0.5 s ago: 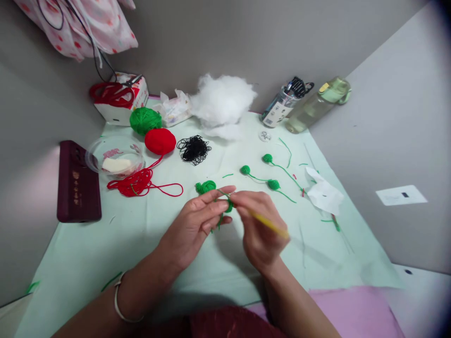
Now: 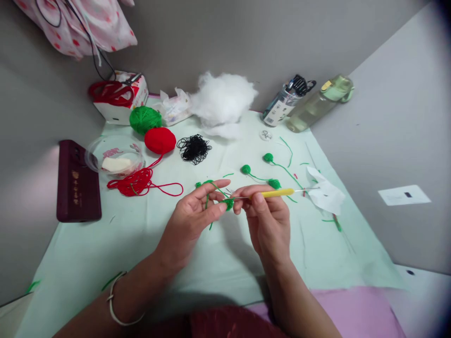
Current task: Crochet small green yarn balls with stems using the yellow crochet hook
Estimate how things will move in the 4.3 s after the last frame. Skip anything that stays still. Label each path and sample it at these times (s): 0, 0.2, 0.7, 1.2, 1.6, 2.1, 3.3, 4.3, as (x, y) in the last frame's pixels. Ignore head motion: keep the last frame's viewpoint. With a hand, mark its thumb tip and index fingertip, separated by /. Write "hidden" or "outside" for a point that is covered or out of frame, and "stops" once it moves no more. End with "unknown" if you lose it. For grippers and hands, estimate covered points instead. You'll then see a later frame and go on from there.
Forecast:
yellow crochet hook: (276, 192) (281, 193) (247, 258) (253, 243) (274, 205) (287, 200) (270, 232) (288, 203)
right hand: (253, 193)/(242, 195) (257, 194)/(243, 199) (235, 216)/(221, 210) (232, 210)/(222, 202) (246, 197)/(236, 197) (256, 198)/(243, 200) (234, 209)/(224, 202) (254, 201)/(241, 201)

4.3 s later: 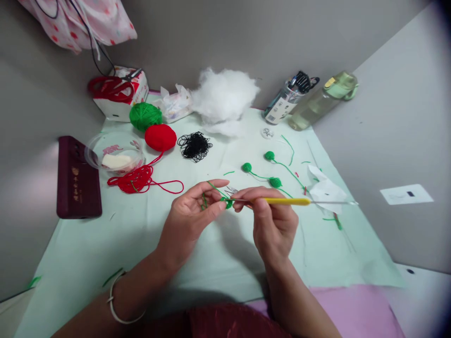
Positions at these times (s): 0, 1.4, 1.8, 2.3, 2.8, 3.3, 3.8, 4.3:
yellow crochet hook: (290, 201) (255, 263) (279, 201) (279, 189) (261, 232) (269, 227) (279, 200) (274, 198)
left hand: (228, 200)/(228, 183) (233, 202)/(233, 181) (230, 205)/(231, 180) (233, 206)/(240, 185) (231, 196)/(228, 177) (231, 196)/(232, 183) (229, 198)/(228, 178) (234, 201)/(227, 177)
right hand: (256, 199)/(243, 199) (228, 217)/(216, 212) (250, 198)/(239, 200) (262, 188)/(250, 195) (233, 206)/(224, 199) (237, 203)/(229, 197) (250, 192)/(241, 193) (245, 195)/(234, 194)

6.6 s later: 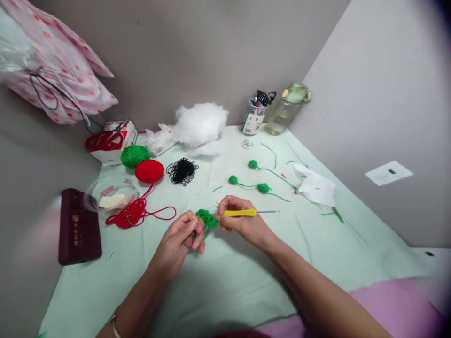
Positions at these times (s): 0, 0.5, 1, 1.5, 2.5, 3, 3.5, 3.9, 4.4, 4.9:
yellow crochet hook: (242, 213) (237, 217) (238, 220) (234, 234) (225, 252) (230, 238) (226, 255) (237, 237) (233, 230) (229, 251)
small green crochet piece: (211, 222) (207, 220) (209, 219) (207, 221) (204, 227) (206, 226) (205, 227) (209, 230) (207, 227) (206, 231)
left hand: (202, 219)/(197, 232) (210, 222)/(206, 225) (211, 223)/(208, 222) (204, 222)/(202, 234) (203, 221)/(201, 234) (202, 218)/(201, 228) (205, 219)/(202, 234) (203, 221)/(197, 233) (201, 220)/(197, 228) (204, 224)/(199, 234)
right hand: (215, 221)/(221, 217) (206, 218)/(210, 216) (208, 218)/(213, 217) (214, 220)/(215, 225) (212, 239)/(210, 235) (209, 231)/(212, 229) (210, 241)/(211, 238) (209, 238)/(217, 232) (207, 231)/(214, 224) (213, 245)/(212, 237)

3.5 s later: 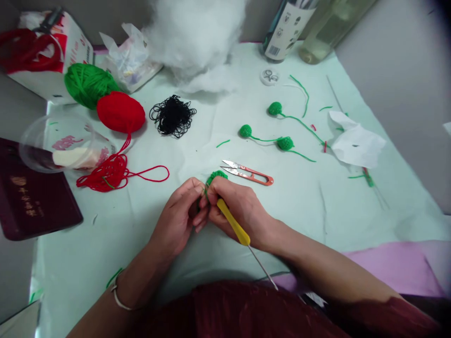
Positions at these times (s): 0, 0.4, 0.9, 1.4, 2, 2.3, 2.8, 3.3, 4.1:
yellow crochet hook: (235, 225) (252, 208) (250, 200) (240, 221) (240, 203) (233, 217) (261, 201) (237, 210) (209, 221)
left hand: (208, 184)/(204, 202) (205, 186)/(198, 201) (202, 184)/(197, 195) (207, 190)/(201, 204) (202, 184)/(194, 198) (211, 188)/(204, 205) (205, 187)/(194, 200) (211, 183)/(204, 202) (202, 178)/(202, 194)
right hand: (214, 208)/(216, 207) (213, 207)/(225, 201) (211, 200)/(221, 192) (218, 212)/(218, 206) (210, 201)/(213, 191) (209, 212)/(213, 203) (212, 196)/(229, 191) (214, 192)/(214, 188) (208, 191)/(209, 185)

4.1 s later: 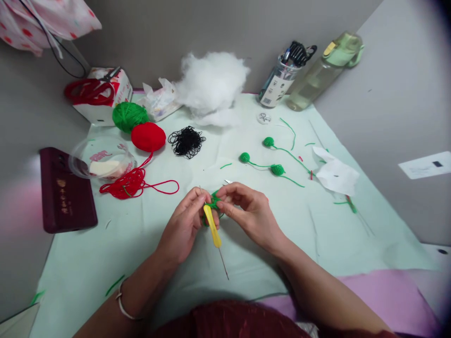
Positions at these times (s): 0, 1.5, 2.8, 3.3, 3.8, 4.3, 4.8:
yellow crochet hook: (213, 228) (201, 225) (201, 237) (202, 240) (199, 243) (200, 245) (196, 243)
left hand: (210, 192)/(208, 205) (208, 193)/(206, 194) (220, 206)/(212, 208) (219, 204)/(210, 209) (221, 205)/(210, 208) (219, 209)/(219, 215) (215, 197)/(215, 206)
right hand: (213, 202)/(215, 198) (215, 200)/(212, 197) (216, 200)/(219, 205) (225, 190)/(226, 198) (223, 195)/(227, 202) (225, 191)/(225, 196) (214, 220)/(197, 227)

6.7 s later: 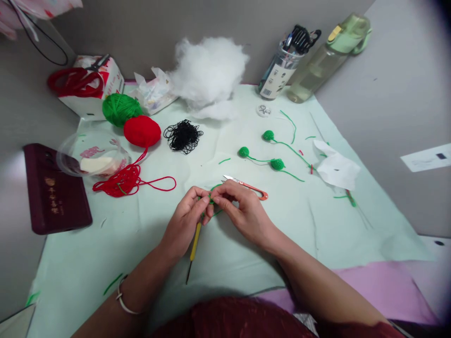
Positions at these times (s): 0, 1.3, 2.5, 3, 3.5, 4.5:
yellow crochet hook: (195, 242) (194, 245) (193, 243) (190, 249) (191, 251) (184, 253)
small green crochet piece: (211, 200) (216, 202) (212, 200) (211, 201) (212, 200) (199, 193)
left hand: (209, 194)/(209, 203) (215, 199)/(212, 204) (211, 198)/(205, 203) (211, 204)/(204, 204) (219, 198)/(210, 204) (203, 189)/(191, 201)
right hand: (215, 196)/(210, 202) (215, 194)/(217, 200) (223, 196)/(221, 202) (219, 190)/(223, 193) (217, 191)/(222, 194) (237, 183)/(241, 176)

